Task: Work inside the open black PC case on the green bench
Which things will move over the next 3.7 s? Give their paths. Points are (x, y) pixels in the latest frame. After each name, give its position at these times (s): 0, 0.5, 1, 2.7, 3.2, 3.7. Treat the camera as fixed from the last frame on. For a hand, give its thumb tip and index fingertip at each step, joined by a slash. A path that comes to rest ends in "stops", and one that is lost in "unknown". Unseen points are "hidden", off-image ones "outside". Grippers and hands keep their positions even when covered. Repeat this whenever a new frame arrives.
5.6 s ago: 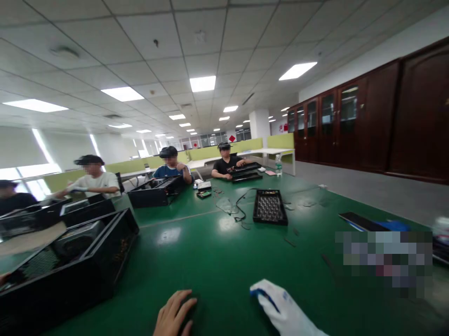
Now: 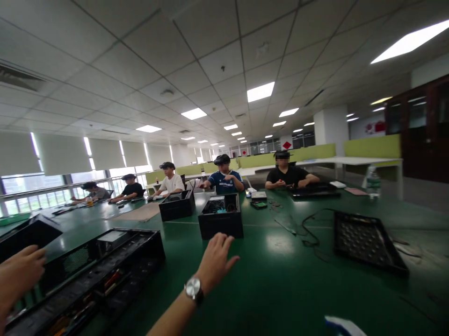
open black PC case with teal fan: (221, 217) (224, 224) (228, 335) (159, 254) stops
left hand: (237, 258)/(234, 238) (234, 234)/(230, 227) outside/(257, 331) unknown

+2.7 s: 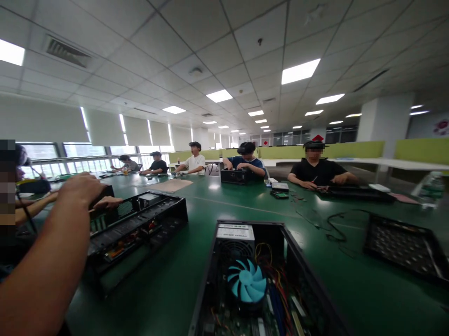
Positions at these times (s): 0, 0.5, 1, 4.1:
open black PC case with dark interior: (239, 175) (239, 175) (239, 175) (292, 333)

